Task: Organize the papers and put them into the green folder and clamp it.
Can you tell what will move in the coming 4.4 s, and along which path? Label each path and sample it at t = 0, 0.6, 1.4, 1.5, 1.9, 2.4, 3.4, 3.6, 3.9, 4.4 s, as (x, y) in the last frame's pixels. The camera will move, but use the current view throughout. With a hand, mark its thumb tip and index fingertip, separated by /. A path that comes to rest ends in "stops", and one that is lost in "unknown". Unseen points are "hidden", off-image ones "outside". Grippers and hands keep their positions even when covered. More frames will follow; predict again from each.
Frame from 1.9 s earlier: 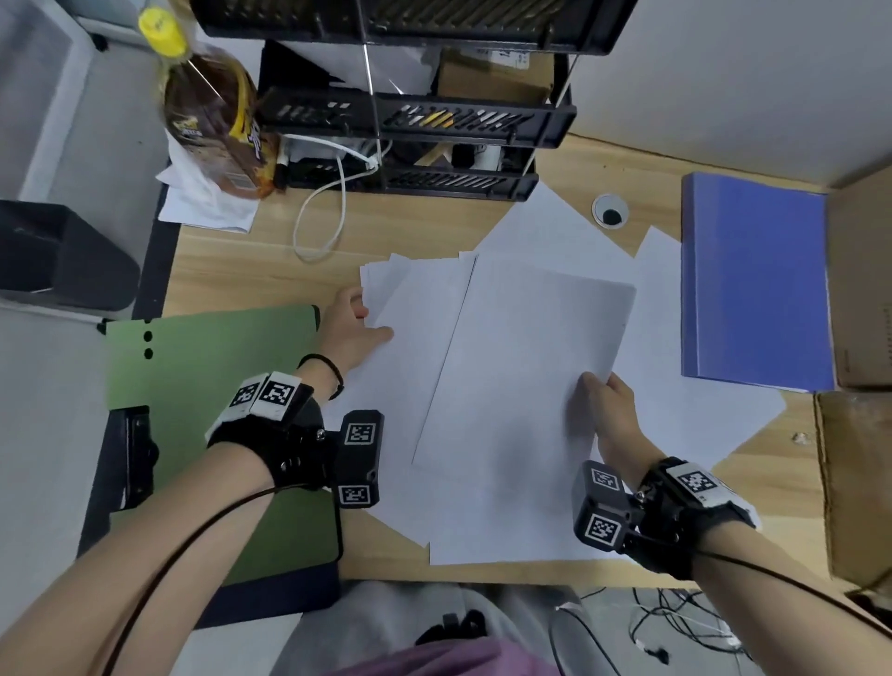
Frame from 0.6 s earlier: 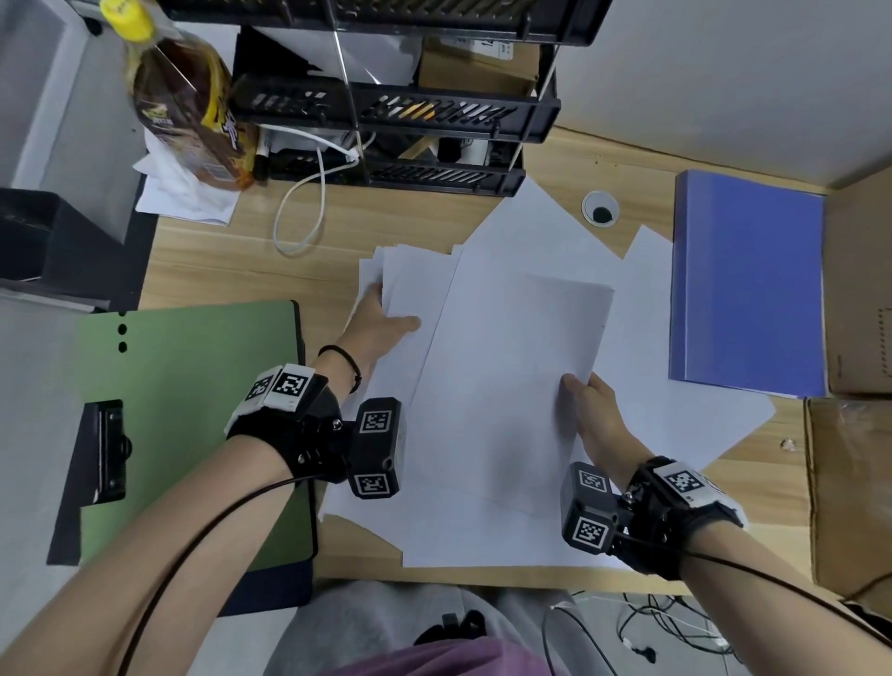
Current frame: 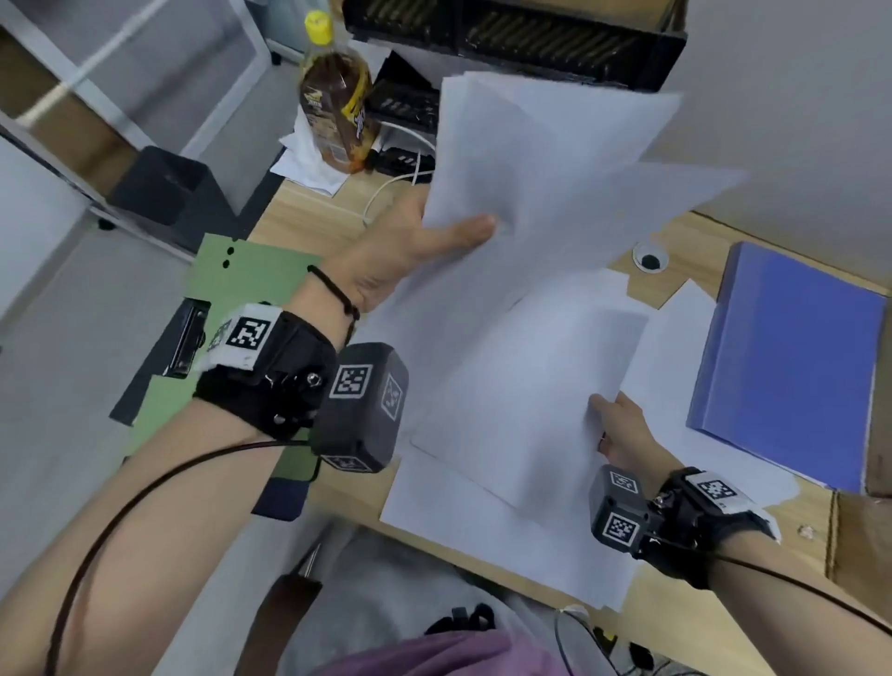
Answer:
stack of white papers: (523, 300) (519, 408) (529, 422) (532, 425) (544, 443) (555, 423) (628, 337) (630, 327) (607, 359) (611, 342)
left hand: (492, 223)/(502, 197) (448, 335)/(414, 330) (427, 341)/(420, 337) (434, 339)/(429, 338) (496, 366)/(485, 363) (526, 358)/(506, 329) (540, 330)/(567, 298) (533, 319)/(569, 284) (516, 341)/(548, 309) (529, 297)/(529, 244)
right hand: (590, 408)/(583, 403) (643, 427)/(627, 422) (653, 456)/(642, 453) (656, 460)/(646, 459) (623, 413)/(615, 418) (601, 414)/(597, 404) (688, 369)/(693, 320) (706, 357)/(707, 314) (703, 376)/(690, 336) (702, 385)/(680, 350)

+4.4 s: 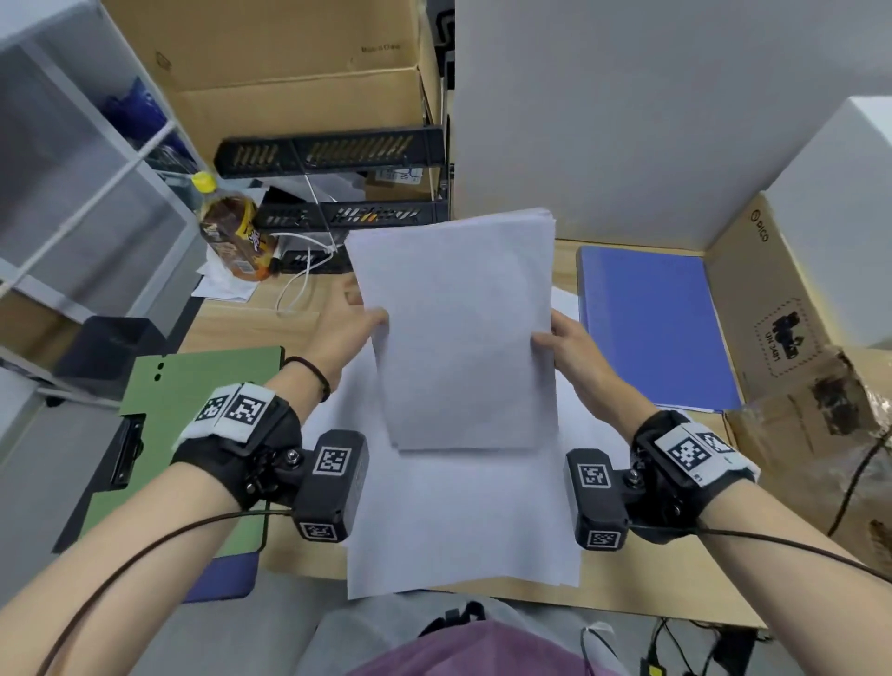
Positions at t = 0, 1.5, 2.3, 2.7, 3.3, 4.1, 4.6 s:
stack of white papers: (460, 332) (458, 402) (452, 405) (447, 378) (370, 344) (378, 428) (283, 436)
left hand: (387, 316)/(378, 279) (355, 402)/(378, 372) (364, 413)/(374, 390) (365, 380)/(362, 382) (360, 371)/(363, 358) (342, 440)/(343, 425) (137, 457)/(143, 449)
right hand: (536, 343)/(511, 322) (561, 417)/(548, 396) (539, 419)/(538, 402) (531, 383)/(536, 405) (435, 400)/(425, 391) (411, 425)/(400, 421) (309, 441)/(309, 440)

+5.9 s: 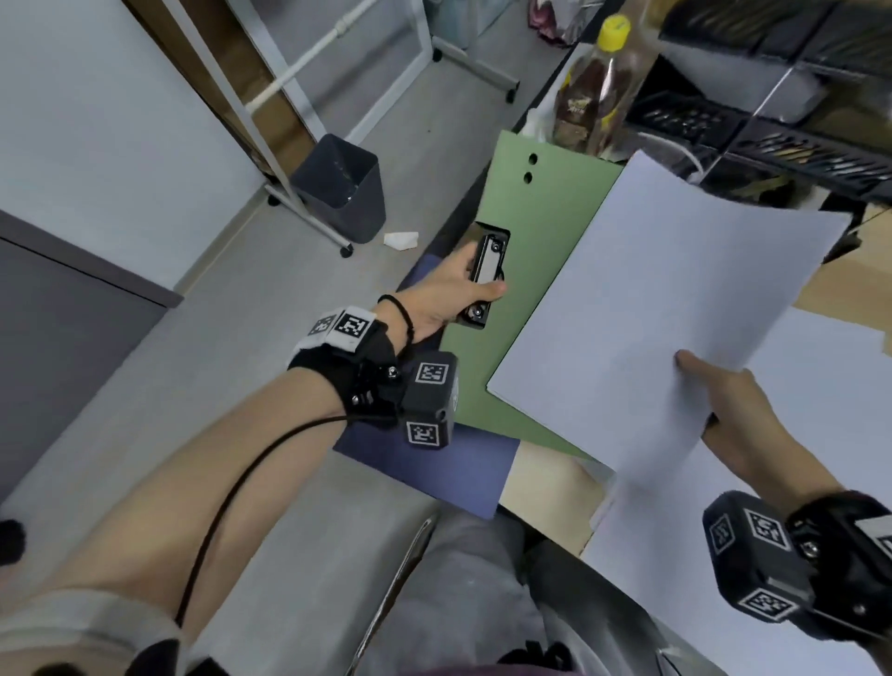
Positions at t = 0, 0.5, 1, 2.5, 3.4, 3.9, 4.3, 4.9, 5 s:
stack of white papers: (662, 309) outside outside outside outside outside (870, 376) outside outside
green clip folder: (537, 272) (709, 392) (821, 460) (776, 387) (879, 450) (782, 440) (653, 370) (665, 384) (662, 387)
left hand: (510, 287)/(494, 261) (721, 415)/(703, 381) outside (854, 475)/(817, 382) outside (808, 309)/(840, 268) (578, 287)/(614, 258) (655, 381)/(684, 335) (627, 405)/(681, 333)
right hand: (675, 350)/(661, 337) outside outside outside outside outside outside/(884, 410) outside outside

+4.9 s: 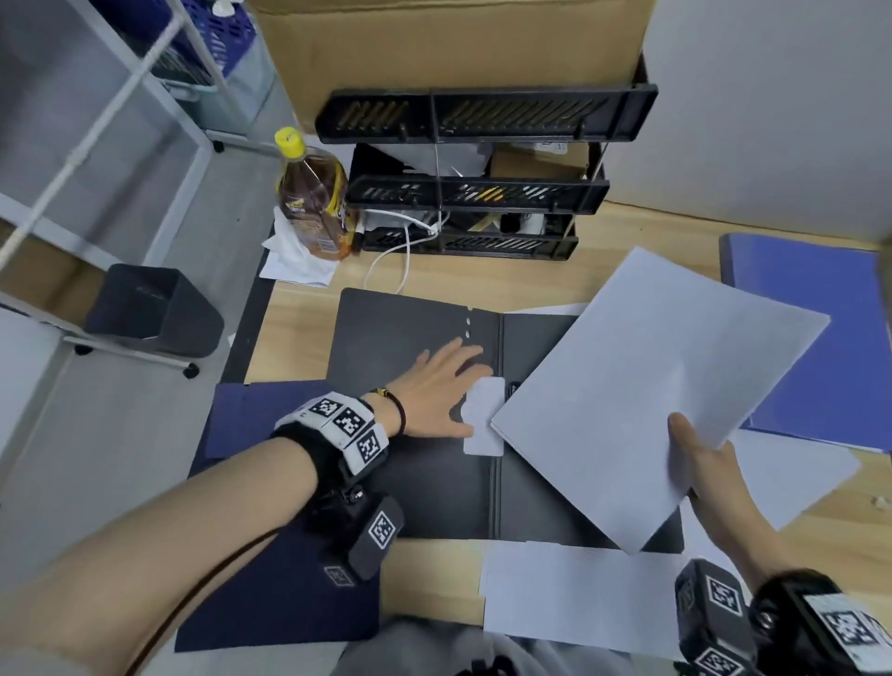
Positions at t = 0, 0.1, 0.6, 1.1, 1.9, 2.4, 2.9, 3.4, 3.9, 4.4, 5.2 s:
stack of white papers: (655, 390) (667, 387) (630, 419) (613, 434) (595, 422) (594, 421) (597, 428) (598, 431) (598, 431) (598, 431) hidden
green clip folder: (481, 425) (484, 424) (481, 426) (488, 421) (485, 418) (488, 421) (490, 420) (480, 421) (467, 427) (554, 443) (577, 437)
left hand: (469, 428)/(482, 372) (460, 456)/(483, 367) (473, 425)/(487, 373) (528, 410)/(498, 395) (515, 409)/(502, 404) (521, 412)/(498, 402) (525, 413)/(500, 404) (367, 410)/(358, 397) (318, 437)/(320, 428) (516, 376)/(557, 392) (486, 445)/(491, 450)
right hand: (668, 410)/(664, 400) (681, 410)/(673, 400) (668, 412)/(654, 425) (650, 422)/(637, 423) (635, 413)/(631, 432) (628, 418)/(645, 437) (654, 427)/(653, 412) (566, 430)/(551, 430) (503, 461)/(496, 442) (572, 447)/(536, 431) (681, 481)/(672, 491)

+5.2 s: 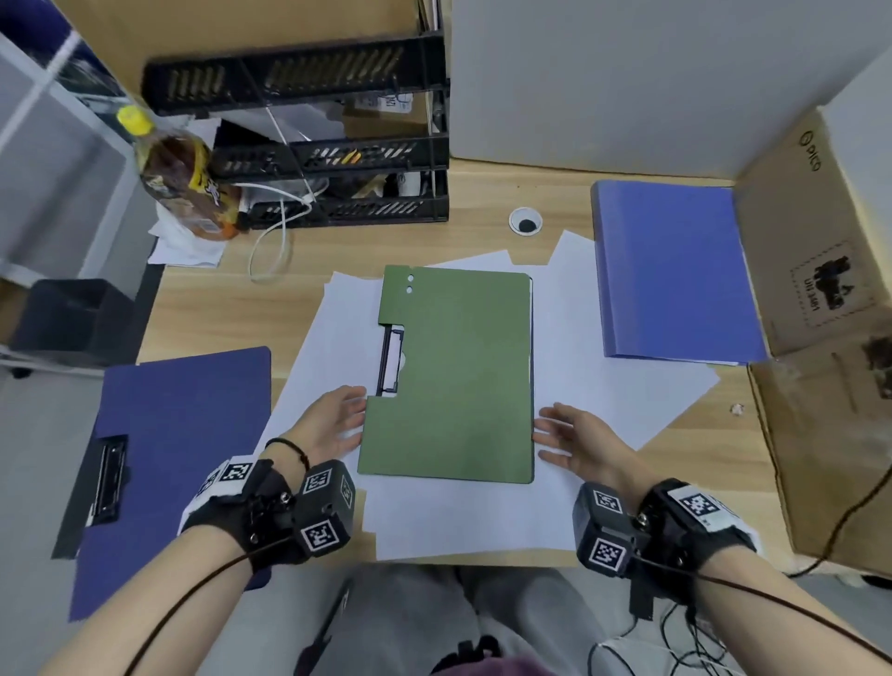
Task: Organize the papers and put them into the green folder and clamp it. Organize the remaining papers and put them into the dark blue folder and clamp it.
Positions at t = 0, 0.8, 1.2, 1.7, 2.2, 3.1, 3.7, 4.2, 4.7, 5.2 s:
green clip folder: (453, 376) (548, 297) (656, 285) (679, 251) stops
loose white paper sheets: (557, 376) (557, 376) (557, 376) (557, 376) (557, 376) (416, 419) (337, 411) (308, 401) (381, 403) (330, 412)
left hand: (366, 391)/(371, 396) (499, 341)/(495, 312) (606, 300)/(571, 273) (531, 290)/(542, 284) (388, 356)/(383, 339) (359, 445)/(356, 376) (340, 437)/(352, 412) (330, 345)/(338, 333) (335, 368)/(329, 358) (321, 369)/(324, 355)
right hand: (553, 407)/(543, 417) (656, 371)/(620, 365) (716, 366)/(714, 364) (699, 333)/(690, 323) (643, 379)/(639, 367) (506, 421)/(535, 399) (428, 418)/(454, 398) (465, 391)/(456, 392) (519, 421)/(532, 407) (495, 412)/(490, 419)

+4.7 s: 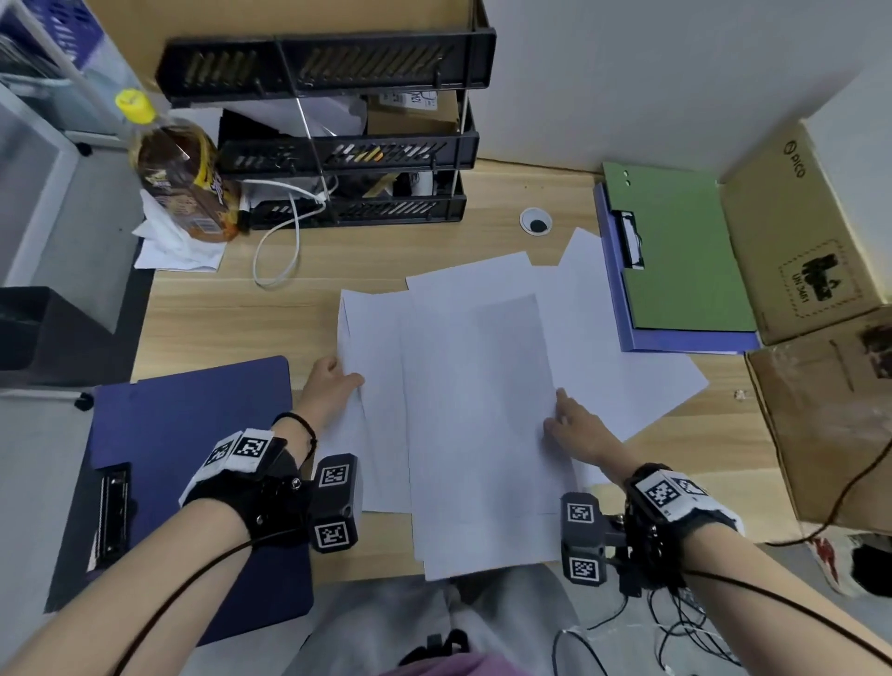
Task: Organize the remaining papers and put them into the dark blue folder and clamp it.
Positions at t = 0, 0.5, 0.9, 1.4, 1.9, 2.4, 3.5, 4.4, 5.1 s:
loose white paper sheets: (474, 411) (450, 415) (481, 418) (417, 389) (377, 381) (478, 423) (570, 393) (578, 405) (511, 408)
left hand: (363, 377)/(351, 367) (355, 379)/(354, 364) (386, 407)/(379, 394) (292, 381)/(291, 368) (229, 414)/(223, 400) (416, 389)/(415, 384) (503, 355)/(476, 347) (555, 339)/(528, 334) (478, 359)/(463, 343)
right hand: (553, 419)/(560, 405) (532, 412)/(525, 419) (572, 433)/(555, 432) (526, 415)/(507, 405) (526, 404)/(506, 392) (558, 381)/(524, 388) (648, 377)/(640, 376) (646, 383)/(635, 388) (573, 406)/(562, 415)

